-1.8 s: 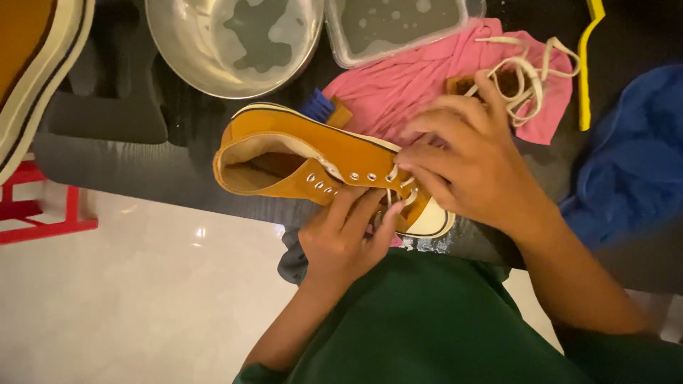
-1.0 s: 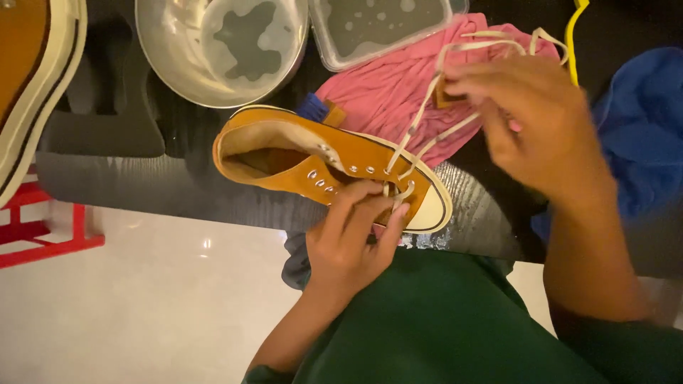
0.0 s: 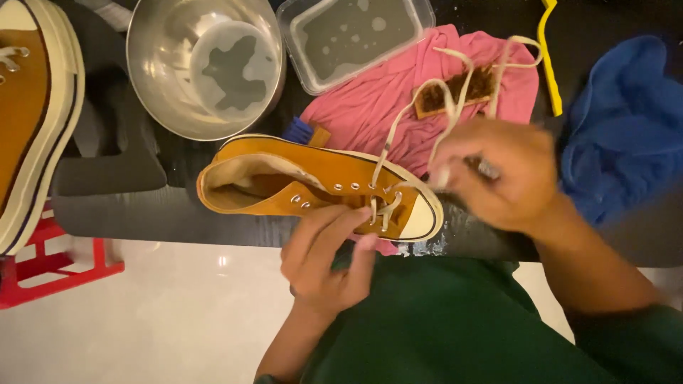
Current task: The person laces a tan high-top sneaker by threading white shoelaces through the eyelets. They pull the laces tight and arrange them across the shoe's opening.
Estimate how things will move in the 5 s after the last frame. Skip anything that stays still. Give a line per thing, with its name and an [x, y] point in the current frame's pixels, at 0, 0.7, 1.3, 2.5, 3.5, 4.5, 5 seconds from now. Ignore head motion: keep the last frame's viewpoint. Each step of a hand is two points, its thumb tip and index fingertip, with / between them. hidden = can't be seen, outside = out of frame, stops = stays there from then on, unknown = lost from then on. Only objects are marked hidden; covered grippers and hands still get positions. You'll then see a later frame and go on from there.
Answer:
white shoelace: [397, 187] [393, 205] [395, 188] [360, 198] [376, 186] [378, 195] [393, 180]
left hand: [376, 235]/[367, 215] [358, 228]/[350, 220] [379, 247]/[374, 252] [352, 250]/[330, 243] [332, 217]/[321, 220] [386, 265]/[372, 269] [352, 228]/[351, 200]
right hand: [443, 169]/[436, 167] [452, 177]/[444, 167] [386, 252]/[377, 236] [397, 255]/[383, 217] [589, 28]/[590, 33] [392, 199]/[380, 195] unknown

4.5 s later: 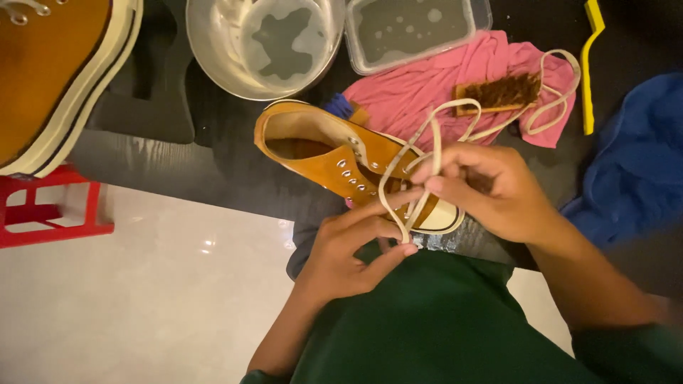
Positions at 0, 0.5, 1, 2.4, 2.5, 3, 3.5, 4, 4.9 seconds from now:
tan high-top sneaker: [354, 162] [351, 160] [348, 163] [348, 158] [348, 158] [348, 158] [348, 158] [346, 168] [344, 172]
white shoelace: [416, 176] [424, 169] [429, 164] [425, 181] [425, 180] [401, 165] [413, 187] [413, 170] [407, 177]
left hand: [414, 244]/[399, 246] [380, 207]/[385, 179] [379, 208]/[384, 192] [425, 237]/[421, 211] [427, 228]/[426, 213] [351, 216]/[342, 214] [418, 223]/[404, 223] [378, 218]/[376, 201] [366, 220]/[363, 233]

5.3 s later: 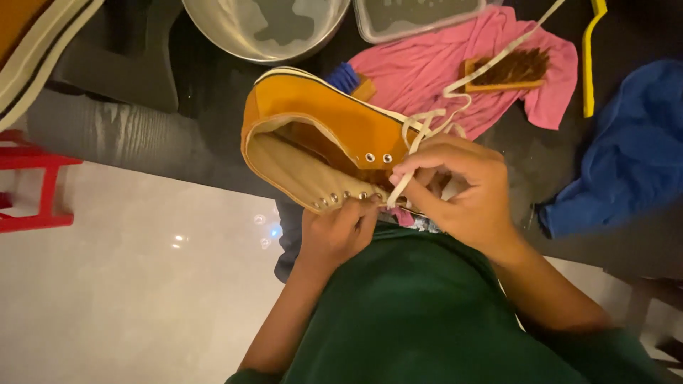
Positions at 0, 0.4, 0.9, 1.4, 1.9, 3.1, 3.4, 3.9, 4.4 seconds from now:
tan high-top sneaker: [344, 147] [346, 144] [349, 141] [351, 139] [351, 135] [344, 129] [348, 127] stops
white shoelace: [422, 139] [417, 135] [421, 133] [421, 132] [418, 130] [416, 129] [414, 140] [417, 136] [403, 163]
left hand: [371, 193]/[363, 214] [368, 190]/[356, 210] [378, 195]/[372, 204] [379, 192]/[372, 202] [384, 197]/[383, 200] [383, 221]/[365, 206] [383, 219]/[374, 229] [383, 223]/[372, 201] [320, 267]/[320, 267]
right hand: [393, 172]/[395, 167] [386, 185]/[378, 183] [402, 161]/[408, 157] [403, 160]/[409, 154] [393, 167]/[394, 159] [391, 172]/[399, 157] [402, 164]/[402, 149] [397, 169]/[406, 147] [410, 149]/[413, 132]

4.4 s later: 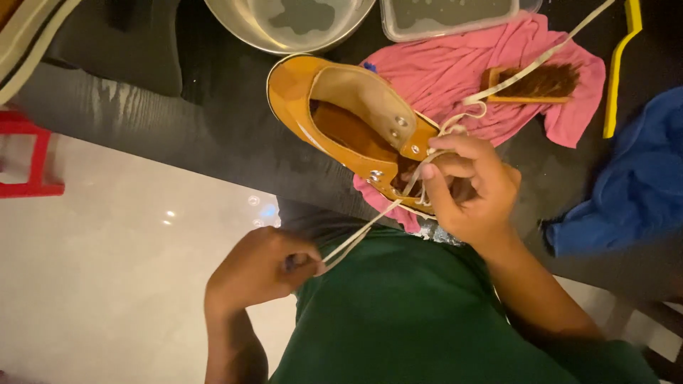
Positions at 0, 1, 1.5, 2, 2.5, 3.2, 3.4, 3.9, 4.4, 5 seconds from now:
tan high-top sneaker: [368, 133] [363, 134] [352, 155] [354, 151] [360, 152] stops
white shoelace: [418, 171] [414, 176] [410, 170] [416, 177] [424, 171] [427, 168] [426, 171] [419, 184] [422, 194] [413, 187]
left hand: [321, 267]/[322, 268] [412, 221]/[395, 203] [362, 243]/[353, 256] [393, 237]/[363, 213] [387, 208]/[383, 216] [407, 260]/[392, 263] [414, 220]/[416, 229] [385, 216]/[394, 226] [409, 236]/[407, 251] [415, 227]/[393, 253]
right hand: [426, 157]/[432, 141] [428, 157]/[423, 154] [415, 169]/[412, 173] [450, 141]/[431, 127] [434, 143]/[438, 143] [441, 117]/[449, 95] [515, 166]/[488, 167] [461, 219]/[454, 219] [432, 229]/[426, 259] [435, 203]/[433, 207]

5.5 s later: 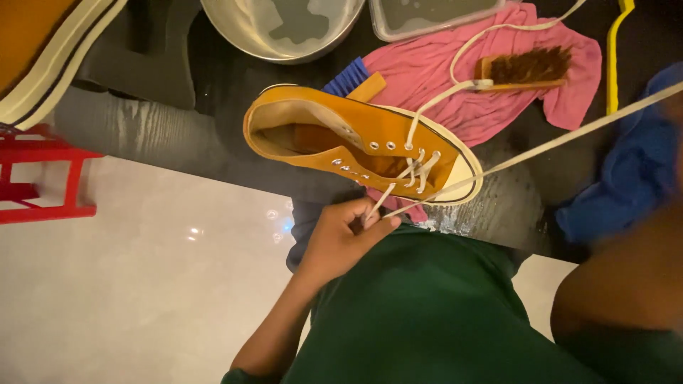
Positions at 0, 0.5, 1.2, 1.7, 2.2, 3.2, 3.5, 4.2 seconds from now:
tan high-top sneaker: [361, 145] [361, 145] [390, 153] [394, 149] [389, 154] [387, 156] [387, 151] [372, 129]
white shoelace: [418, 171] [425, 162] [437, 148] [431, 150] [417, 150] [417, 151] [412, 138] [440, 114]
left hand: [395, 219]/[355, 232] [403, 196]/[386, 206] [362, 125]/[372, 135] [383, 134]/[368, 142] [365, 125]/[367, 141] [361, 115]/[372, 126] [370, 62]/[400, 63] [465, 141]/[476, 37]

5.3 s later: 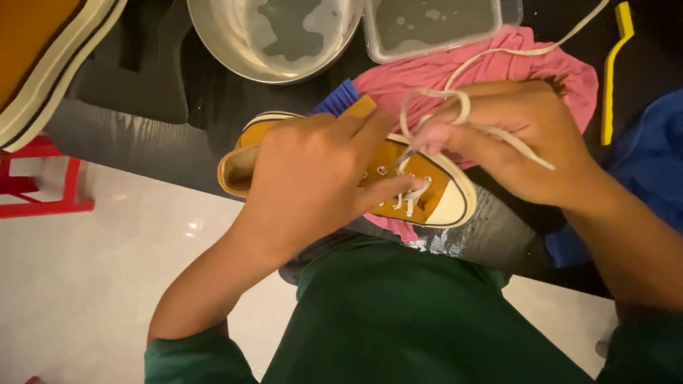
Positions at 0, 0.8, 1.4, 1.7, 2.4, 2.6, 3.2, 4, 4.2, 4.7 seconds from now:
tan high-top sneaker: [357, 173] [352, 171] [356, 159] [352, 164] [348, 162] [348, 162] [348, 162] [336, 170] [334, 168] [328, 168]
white shoelace: [414, 155] [429, 125] [479, 154] [482, 164] [451, 166] [447, 149] [415, 183] [402, 191] [399, 187] [383, 191]
left hand: [417, 188]/[373, 146] [434, 171]/[413, 149] [467, 146]/[477, 146] [489, 193]/[476, 172] [463, 139]/[467, 155] [465, 195]/[457, 212] [405, 229]/[434, 210] [359, 206]/[367, 183] [358, 199]/[368, 182] [357, 208]/[350, 213]
right hand: [430, 134]/[417, 141] [499, 120]/[495, 48] [558, 116]/[550, 102] [620, 26]/[590, 40] [470, 252]/[446, 240] [460, 178]/[450, 180] [556, 56]/[555, 104] [424, 155]/[416, 138] [417, 178]/[413, 171] [404, 187]/[372, 190]

